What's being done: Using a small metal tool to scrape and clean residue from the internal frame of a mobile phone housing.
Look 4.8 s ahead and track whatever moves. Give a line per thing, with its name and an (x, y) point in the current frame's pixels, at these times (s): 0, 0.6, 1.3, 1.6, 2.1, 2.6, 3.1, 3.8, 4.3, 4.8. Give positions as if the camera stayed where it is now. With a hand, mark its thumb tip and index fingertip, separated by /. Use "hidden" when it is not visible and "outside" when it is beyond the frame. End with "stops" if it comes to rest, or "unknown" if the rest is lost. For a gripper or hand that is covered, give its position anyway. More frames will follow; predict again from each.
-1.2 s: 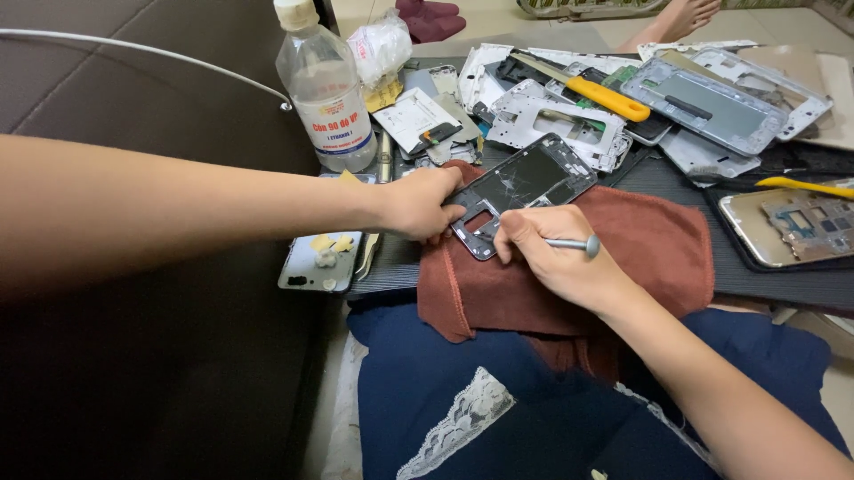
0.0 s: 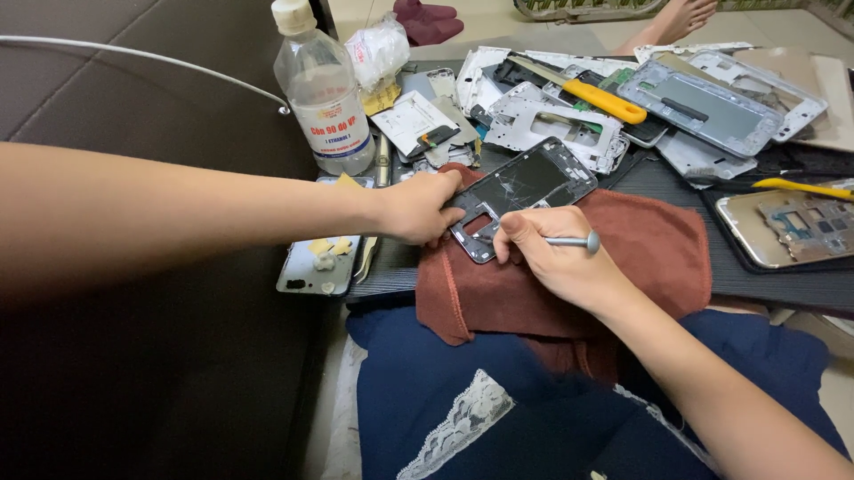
right hand: (505, 208)/(503, 262) (505, 207)/(506, 264) (506, 202)/(508, 261) (509, 202)/(513, 268) (504, 208)/(505, 263) (509, 209)/(508, 269) (509, 205)/(509, 266) (508, 206)/(505, 268) (509, 206)/(509, 267) (512, 199)/(494, 229)

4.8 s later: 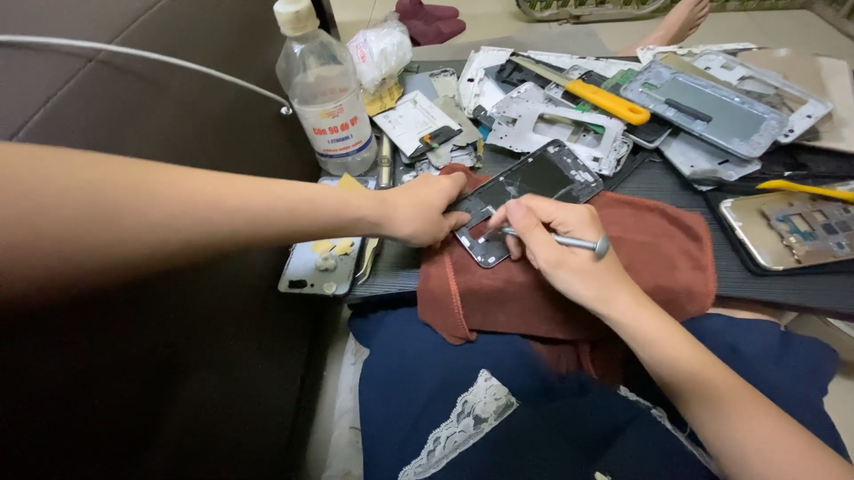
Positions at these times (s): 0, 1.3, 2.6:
small silver precision screwdriver: (552, 239) (534, 257) (538, 261)
right hand: (513, 203)/(495, 232) (487, 243)/(502, 252) (486, 245)/(506, 256)

